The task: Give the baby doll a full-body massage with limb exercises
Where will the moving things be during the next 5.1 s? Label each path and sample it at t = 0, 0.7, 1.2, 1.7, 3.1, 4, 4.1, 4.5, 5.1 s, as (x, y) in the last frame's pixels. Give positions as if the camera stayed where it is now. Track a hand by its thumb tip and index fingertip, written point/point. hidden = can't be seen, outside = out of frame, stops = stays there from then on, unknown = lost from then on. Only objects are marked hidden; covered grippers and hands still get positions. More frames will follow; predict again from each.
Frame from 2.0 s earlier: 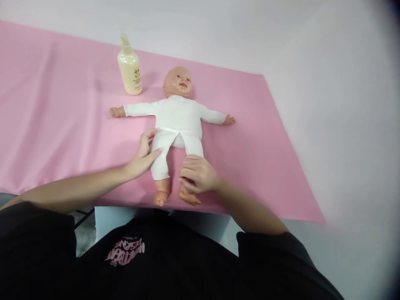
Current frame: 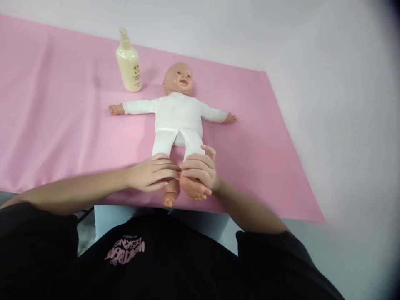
left hand: (169, 182)/(180, 179) (168, 177)/(172, 181) (168, 178)/(171, 181) (169, 178)/(171, 181) (169, 188)/(176, 187) stops
right hand: (179, 174)/(178, 174) (176, 187)/(181, 182) (177, 193)/(180, 181) (176, 200)/(182, 184) (189, 204)/(175, 194) (175, 186)/(183, 191) stops

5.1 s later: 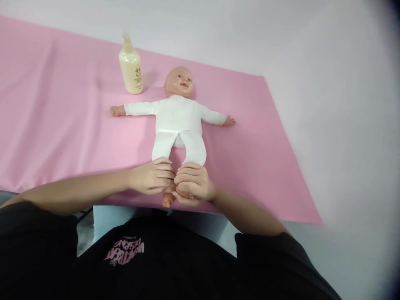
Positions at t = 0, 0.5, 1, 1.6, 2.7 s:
left hand: (169, 188)/(174, 188) (169, 188)/(174, 188) (169, 186)/(174, 188) (169, 186)/(172, 187) (171, 171)/(165, 172)
right hand: (173, 190)/(180, 194) (173, 190)/(182, 196) (175, 190)/(180, 196) (173, 201)/(178, 200) (170, 172)/(171, 175)

